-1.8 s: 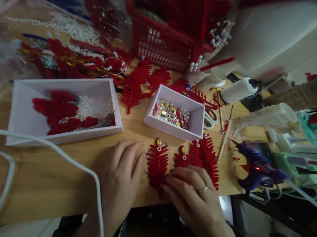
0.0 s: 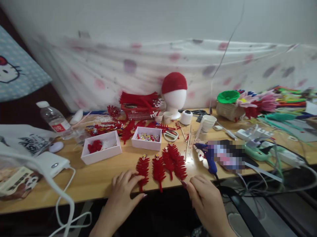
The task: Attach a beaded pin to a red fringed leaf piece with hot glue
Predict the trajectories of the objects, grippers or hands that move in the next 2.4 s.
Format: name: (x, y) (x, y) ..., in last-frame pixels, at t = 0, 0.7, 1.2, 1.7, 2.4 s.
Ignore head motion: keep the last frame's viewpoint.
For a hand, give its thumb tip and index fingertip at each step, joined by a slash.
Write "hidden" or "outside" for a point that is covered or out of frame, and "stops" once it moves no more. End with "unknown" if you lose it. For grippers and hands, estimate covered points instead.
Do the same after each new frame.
left hand: (139, 190)/(144, 178) (145, 178)/(150, 173) (138, 170)/(140, 166) (139, 173)/(143, 171) (136, 153)/(142, 151)
right hand: (186, 179)/(194, 199) (182, 161)/(184, 168) (181, 160)/(184, 169) (174, 161)/(180, 169) (175, 159)/(181, 170)

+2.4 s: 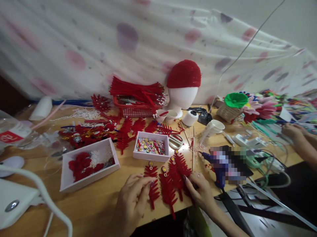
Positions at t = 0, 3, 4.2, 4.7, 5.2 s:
left hand: (147, 183)/(155, 179) (135, 179)/(148, 175) (105, 155)/(112, 157) (83, 156)/(89, 155) (58, 160)/(63, 153)

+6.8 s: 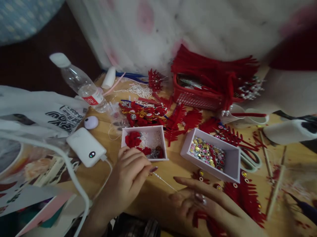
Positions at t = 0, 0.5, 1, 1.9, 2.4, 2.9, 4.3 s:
thin metal pin with pearl beads: (164, 181) (194, 204) outside (235, 222) (216, 213) (209, 216) (217, 204)
small bunch of white pearl beads: hidden hidden hidden (148, 136) (145, 137) (141, 139) (206, 207)
left hand: (150, 163)/(150, 175) (176, 179)/(174, 184) (160, 146)/(159, 138) (148, 126)/(150, 126) (144, 126)/(147, 126) (139, 123)/(144, 123) (225, 186)/(203, 188)
right hand: (197, 190)/(178, 179) (218, 227)/(199, 221) outside outside/(229, 229) (230, 228)/(211, 222) (217, 229)/(203, 226) (222, 210)/(212, 215)

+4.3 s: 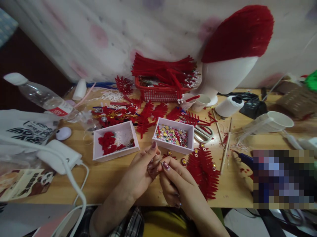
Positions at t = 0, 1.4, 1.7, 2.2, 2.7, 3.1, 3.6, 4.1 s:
thin metal pin with pearl beads: (161, 162) (173, 161) (174, 161) (175, 159) (179, 163) (178, 162) (173, 163) (174, 162)
small bunch of white pearl beads: (153, 165) (165, 169) (165, 169) (165, 165) (165, 162) (165, 159) (164, 160) (167, 160)
left hand: (160, 145)/(155, 156) (171, 149)/(170, 153) (172, 152)/(172, 155) (178, 157)/(177, 159) (181, 166)/(184, 165) (166, 153)/(168, 144) (166, 154)/(166, 139) (169, 154)/(167, 138)
right hand: (163, 164)/(162, 172) (175, 160)/(174, 169) (176, 162)/(174, 169) (177, 161)/(173, 165) (183, 161)/(178, 167) (183, 165)/(181, 173) (178, 164)/(176, 172) (177, 163)/(177, 172)

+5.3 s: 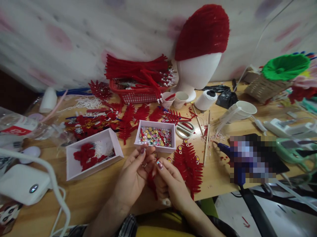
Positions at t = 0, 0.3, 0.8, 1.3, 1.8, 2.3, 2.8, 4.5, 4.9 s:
thin metal pin with pearl beads: (156, 162) (154, 163) (154, 163) (155, 165) (160, 162) (160, 162) (154, 167) (161, 175) (160, 175)
left hand: (145, 152)/(146, 145) (148, 152)/(150, 148) (155, 156)/(156, 149) (157, 158)/(156, 148) (161, 160)/(157, 141) (158, 158)/(154, 140) (154, 154)/(158, 141) (157, 162)/(162, 143) (155, 161)/(159, 143)

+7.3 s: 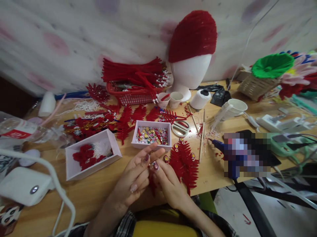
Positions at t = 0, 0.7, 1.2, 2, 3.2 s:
left hand: (149, 154)/(158, 147) (138, 155)/(143, 147) (142, 153)/(150, 147) (146, 159)/(157, 149) (147, 159)/(155, 143)
right hand: (153, 164)/(150, 176) (168, 154)/(156, 163) (152, 165)/(151, 177) (150, 170)/(149, 183) (151, 168)/(151, 180)

